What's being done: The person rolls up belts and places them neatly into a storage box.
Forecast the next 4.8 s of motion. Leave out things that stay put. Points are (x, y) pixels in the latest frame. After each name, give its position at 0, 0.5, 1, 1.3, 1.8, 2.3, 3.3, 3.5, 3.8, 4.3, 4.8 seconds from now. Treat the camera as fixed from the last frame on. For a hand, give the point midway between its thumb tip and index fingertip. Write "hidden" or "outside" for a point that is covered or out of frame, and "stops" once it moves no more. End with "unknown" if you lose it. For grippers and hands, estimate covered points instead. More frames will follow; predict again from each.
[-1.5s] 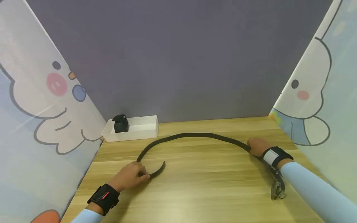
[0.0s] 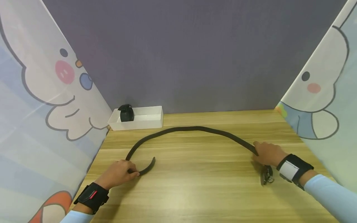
black belt with silver buckle: (192, 128) (193, 129) (194, 129) (195, 130) (197, 133) (196, 134) (196, 142) (195, 142) (195, 142) (193, 140) (182, 141)
left hand: (135, 179) (140, 169) (151, 172) (153, 170) (150, 166) (147, 166) (141, 163) stops
right hand: (257, 155) (261, 159) (262, 158) (262, 158) (262, 158) (262, 158) (263, 157) (263, 158) (262, 158) (247, 148) (185, 140)

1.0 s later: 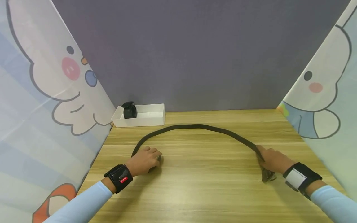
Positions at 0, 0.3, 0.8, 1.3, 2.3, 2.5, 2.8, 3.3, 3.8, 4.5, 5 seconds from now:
black belt with silver buckle: (195, 126) (197, 127) (199, 130) (198, 131) (198, 139) (197, 139) (197, 139) (194, 137) (183, 138) (181, 145) (181, 147)
left hand: (153, 167) (155, 166) (152, 161) (150, 162) (144, 159) (143, 159) (142, 159) (143, 158) (144, 157) (144, 157) (145, 154)
right hand: (263, 156) (263, 156) (263, 156) (263, 156) (263, 155) (264, 156) (263, 156) (248, 146) (187, 137) (187, 146) (190, 149)

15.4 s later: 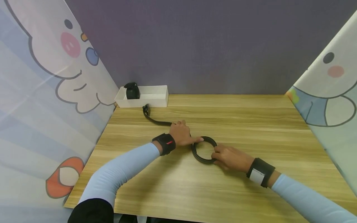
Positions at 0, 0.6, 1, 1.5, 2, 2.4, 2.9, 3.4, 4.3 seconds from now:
black belt with silver buckle: (195, 152) (197, 142) (200, 141) (200, 142) (199, 142) (200, 141) (206, 143) (211, 147) hidden
left hand: (193, 141) (193, 149) (196, 149) (195, 148) (195, 147) (196, 143) (200, 142) (206, 139) unknown
right hand: (216, 164) (214, 168) (215, 169) (195, 127) (191, 127) (199, 125) (212, 129) (213, 130) unknown

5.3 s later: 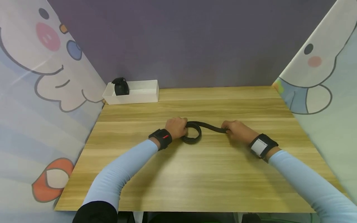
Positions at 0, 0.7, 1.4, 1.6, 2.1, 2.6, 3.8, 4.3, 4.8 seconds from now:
black belt with silver buckle: (199, 126) (199, 125) (199, 126) (199, 126) (199, 128) (198, 133) (187, 126) (182, 136) (182, 136)
left hand: (183, 129) (183, 127) (183, 126) (183, 126) (183, 127) (183, 127) (183, 130) (172, 149) (160, 145)
right hand: (226, 132) (224, 136) (221, 139) (218, 141) (209, 149) (201, 156) (185, 144) stops

